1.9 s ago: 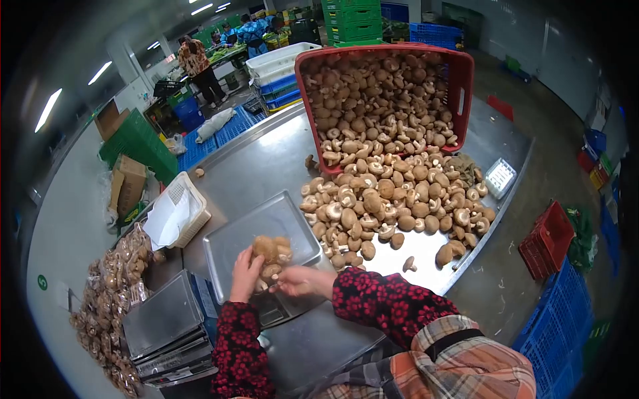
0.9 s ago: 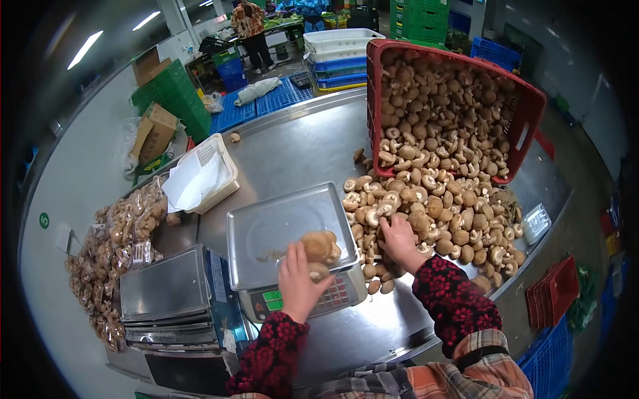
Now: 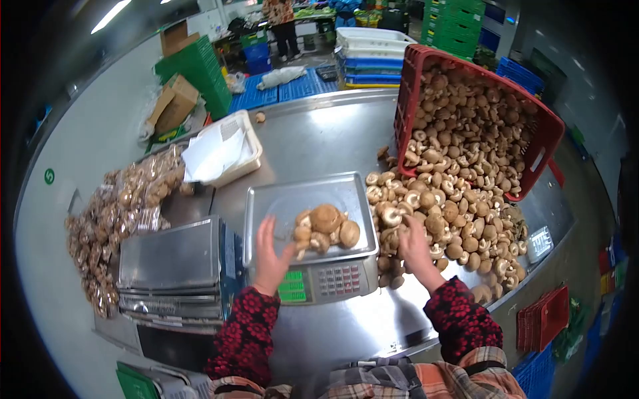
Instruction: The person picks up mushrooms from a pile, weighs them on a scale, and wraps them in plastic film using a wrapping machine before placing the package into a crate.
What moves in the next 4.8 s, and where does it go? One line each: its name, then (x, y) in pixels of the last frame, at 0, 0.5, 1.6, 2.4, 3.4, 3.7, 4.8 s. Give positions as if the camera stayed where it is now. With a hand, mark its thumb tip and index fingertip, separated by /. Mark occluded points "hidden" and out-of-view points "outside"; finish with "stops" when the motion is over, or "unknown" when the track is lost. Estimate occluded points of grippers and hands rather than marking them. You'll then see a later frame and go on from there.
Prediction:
clear tray of mushrooms: (324, 230) (324, 230) (185, 253) (134, 269) (134, 268) (122, 290) (132, 372)
left hand: (293, 243)/(273, 217) (239, 260)/(233, 239) (160, 264)/(167, 243) (124, 303)/(121, 304) (129, 256)/(130, 256) (117, 283)/(123, 291) (126, 372)/(132, 364)
right hand: (397, 237)/(403, 220) (395, 296)/(400, 279) (217, 244)/(221, 242) (172, 306)/(179, 308) (156, 252)/(162, 249) (147, 283)/(155, 289) (139, 358)/(145, 361)

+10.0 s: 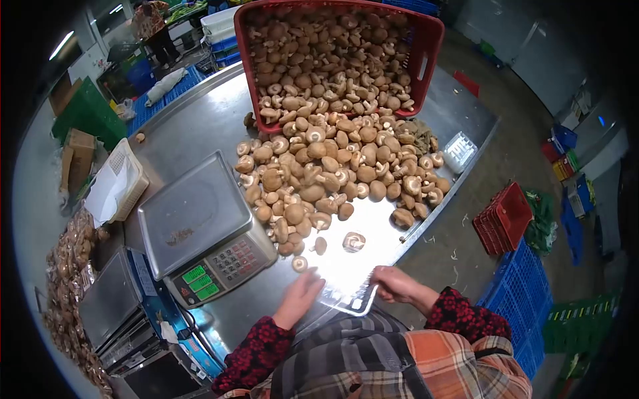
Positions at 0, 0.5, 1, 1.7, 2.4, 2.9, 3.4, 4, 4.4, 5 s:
clear tray of mushrooms: (346, 290) (330, 244) (324, 213) (304, 223) (206, 226) (200, 220) (211, 220) (195, 223) stops
left hand: (320, 285)/(315, 269) (311, 186)/(300, 168) (317, 199)/(315, 193) (271, 225)/(262, 214) (171, 241)/(164, 232) (184, 228)/(170, 216) (194, 210)/(186, 197) (150, 228)/(150, 216) (125, 272)/(128, 260) (160, 324)/(156, 312)
right hand: (372, 276)/(373, 283) (360, 238)/(355, 238) (348, 228)/(343, 220) (321, 242)/(317, 231) (209, 202)/(209, 187) (200, 214)/(192, 194) (216, 235)/(205, 224) (210, 200)/(211, 181) (316, 299)/(308, 282) (188, 206)/(193, 194)

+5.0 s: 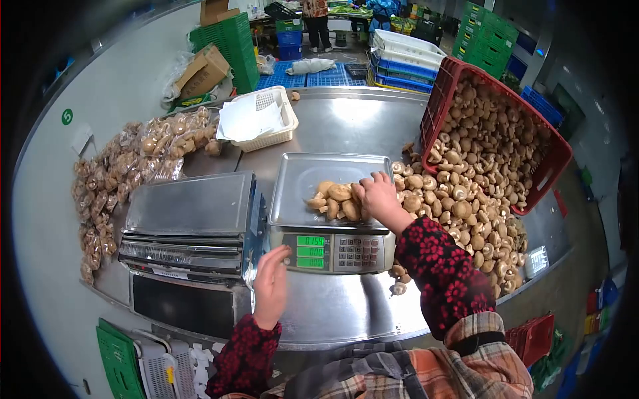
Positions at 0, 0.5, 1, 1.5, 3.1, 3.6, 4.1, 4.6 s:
clear tray of mushrooms: (341, 201) (341, 201) (345, 203) (199, 200) (162, 216) (143, 260) (142, 315) (138, 327)
left hand: (282, 266)/(286, 253) (258, 210)/(269, 204) (319, 192)/(316, 186) (164, 207)/(172, 198) (139, 198)/(139, 197) (119, 252)/(119, 262) (125, 325)/(138, 322) (109, 296)/(127, 301)
right hand: (359, 185)/(366, 179) (402, 202)/(402, 203) (374, 208)/(374, 212) (219, 201)/(224, 198) (177, 195)/(180, 191) (157, 254)/(168, 265) (162, 271)/(164, 281) (135, 318)/(137, 315)

